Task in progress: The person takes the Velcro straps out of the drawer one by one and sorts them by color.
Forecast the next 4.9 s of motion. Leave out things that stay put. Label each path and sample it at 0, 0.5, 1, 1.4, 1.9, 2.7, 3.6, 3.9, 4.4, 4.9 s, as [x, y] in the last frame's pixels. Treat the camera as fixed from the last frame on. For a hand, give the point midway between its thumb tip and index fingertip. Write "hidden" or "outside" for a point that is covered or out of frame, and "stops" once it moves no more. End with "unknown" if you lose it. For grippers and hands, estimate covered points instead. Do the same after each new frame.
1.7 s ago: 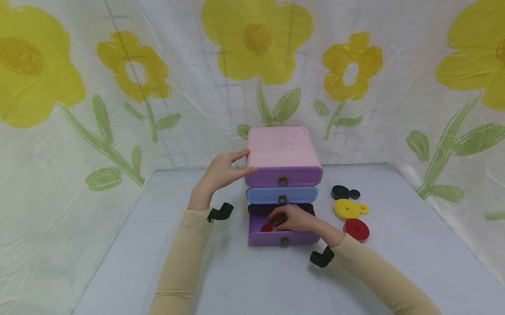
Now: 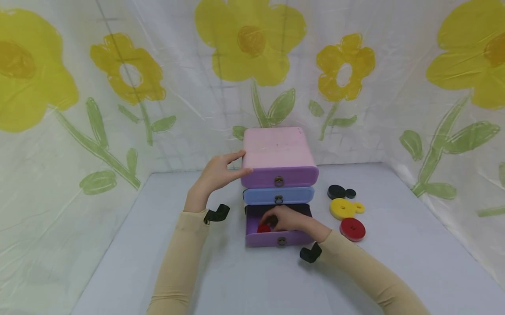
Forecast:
small red Velcro roll: [264, 229] [267, 227] [272, 224] [278, 222] [287, 219] [303, 215] [330, 213] [342, 213] [356, 215] [366, 218]
right hand: [262, 230] [264, 228] [269, 225] [274, 223] [283, 220] [301, 216] [328, 213] [339, 213] [353, 215] [363, 218]

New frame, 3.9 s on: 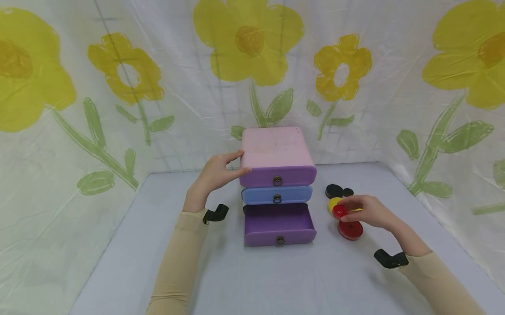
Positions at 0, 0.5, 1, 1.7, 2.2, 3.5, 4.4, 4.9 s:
small red Velcro roll: [340, 212] [354, 214] [364, 216] [370, 224] stops
right hand: [337, 212] [351, 213] [361, 217] [366, 225] [364, 227] [351, 210] [301, 240] [284, 248]

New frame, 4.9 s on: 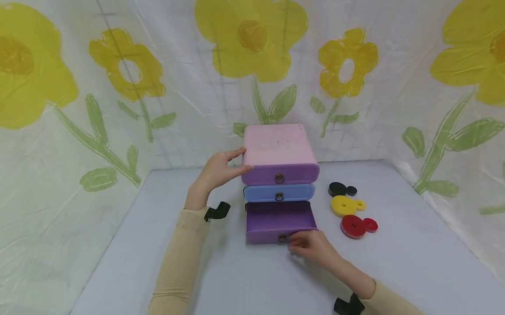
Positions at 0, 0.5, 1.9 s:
purple plastic drawer: [281, 225] [281, 225] [278, 212]
right hand: [285, 246] [281, 245] [277, 220]

